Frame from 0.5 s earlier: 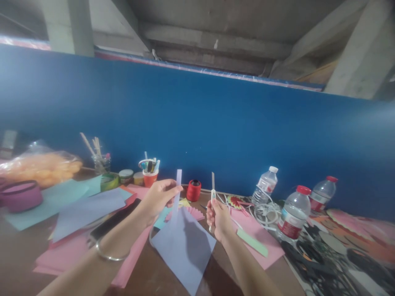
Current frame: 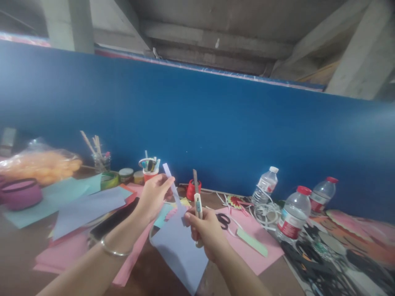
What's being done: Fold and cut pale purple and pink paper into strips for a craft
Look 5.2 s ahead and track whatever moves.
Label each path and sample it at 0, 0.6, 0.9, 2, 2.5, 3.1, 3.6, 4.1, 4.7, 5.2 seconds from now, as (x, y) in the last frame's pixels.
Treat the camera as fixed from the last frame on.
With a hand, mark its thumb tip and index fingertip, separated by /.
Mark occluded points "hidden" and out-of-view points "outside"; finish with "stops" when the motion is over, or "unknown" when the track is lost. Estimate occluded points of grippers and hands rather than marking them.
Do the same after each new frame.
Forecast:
pale purple paper strips: (177, 196) (158, 171) (151, 169) (154, 169) (155, 170) (156, 170) (162, 171) (162, 174) (165, 172) (165, 173)
white utility knife: (198, 206) (197, 198) (197, 199) (197, 200) (196, 201) (197, 200) (197, 200) (196, 199) stops
left hand: (176, 177)/(173, 184) (175, 177)/(174, 182) (166, 171)/(167, 175) (170, 173)/(169, 178) (171, 174)/(170, 180) (172, 175)/(171, 180) (177, 181)/(175, 184) (181, 185)/(177, 181) (186, 188)/(182, 187) (186, 188)/(181, 188)
right hand: (186, 212)/(189, 217) (204, 205)/(199, 198) (205, 206)/(202, 193) (204, 207)/(201, 195) (203, 207)/(201, 195) (203, 207)/(201, 196) (203, 206)/(201, 196) (200, 207)/(200, 197) (197, 208)/(198, 197) (197, 208)/(198, 196)

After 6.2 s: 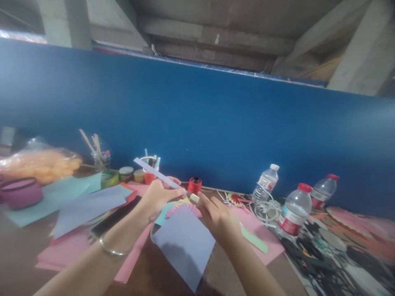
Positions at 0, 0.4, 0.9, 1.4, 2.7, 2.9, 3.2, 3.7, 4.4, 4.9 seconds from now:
pale purple paper strips: (160, 176) (160, 176) (160, 177) (163, 173) (161, 176) (163, 174) (164, 173) (166, 172) (172, 173) (172, 172)
left hand: (187, 190)/(181, 184) (185, 189)/(179, 183) (185, 190)/(178, 183) (183, 192)/(178, 183) (182, 189)/(180, 191) (183, 187)/(182, 191) (186, 186)/(184, 189) (188, 188)/(184, 190) (189, 192)/(187, 192) (187, 184)/(187, 187)

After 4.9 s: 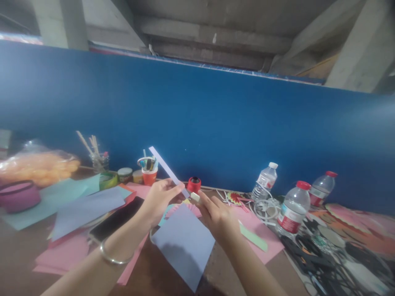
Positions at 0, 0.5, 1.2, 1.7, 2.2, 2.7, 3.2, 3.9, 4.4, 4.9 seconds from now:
pale purple paper strips: (170, 172) (169, 174) (174, 178) (180, 182) (179, 181) (180, 183) (184, 188) (183, 189) (183, 189) (185, 193)
left hand: (185, 184)/(186, 187) (184, 184)/(185, 190) (187, 191)/(186, 196) (192, 195)/(190, 202) (185, 182)/(186, 187) (185, 184)/(186, 190) (191, 190)/(189, 194) (186, 184)/(187, 188) (187, 186)/(187, 192) (189, 188)/(187, 196)

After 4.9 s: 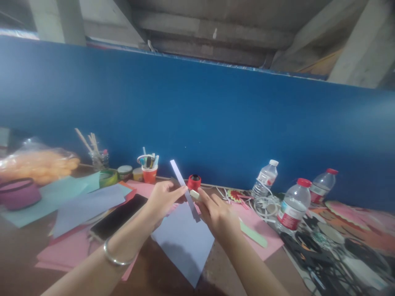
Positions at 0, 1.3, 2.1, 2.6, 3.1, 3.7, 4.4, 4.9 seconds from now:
pale purple paper strips: (185, 190) (186, 193) (187, 196) (187, 199) (189, 202) (187, 202) (190, 204) (189, 206)

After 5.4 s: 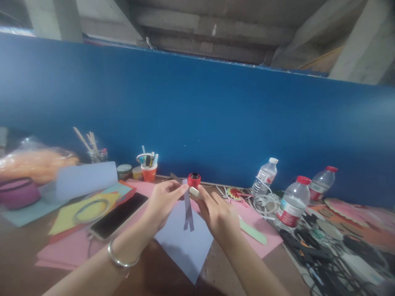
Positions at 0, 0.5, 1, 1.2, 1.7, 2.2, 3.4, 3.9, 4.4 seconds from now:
pale purple paper strips: (188, 206) (189, 209) (189, 211) (189, 210) (187, 208) (187, 208) (181, 200) (176, 196) (172, 192)
white utility knife: (194, 192) (195, 190) (215, 183) (216, 183) (214, 189) (214, 189) (212, 197) (211, 195) (216, 196)
left hand: (188, 184)/(186, 191) (189, 187)/(188, 191) (192, 189)/(191, 193) (191, 190)/(190, 192) (190, 191)/(189, 190) (190, 191)/(188, 190) (175, 177)/(178, 177) unknown
right hand: (199, 201)/(199, 186) (199, 200)/(201, 185) (210, 187)/(208, 186) (216, 183)/(208, 185) (215, 185)/(211, 201) (216, 185)/(210, 198) (209, 191)/(210, 196) (210, 194)/(209, 198) (212, 201)/(213, 191)

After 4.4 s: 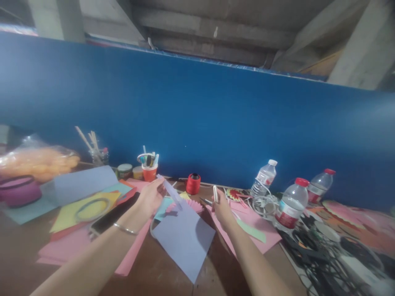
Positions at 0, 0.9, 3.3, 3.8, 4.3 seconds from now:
pale purple paper strips: (172, 192) (163, 178) (209, 222) (209, 223) (205, 232)
white utility knife: (216, 196) hidden (229, 210) stops
pink paper sheet: (83, 240) (83, 240) hidden hidden (117, 240)
left hand: (157, 174)/(160, 174) (142, 157)/(146, 157) unknown

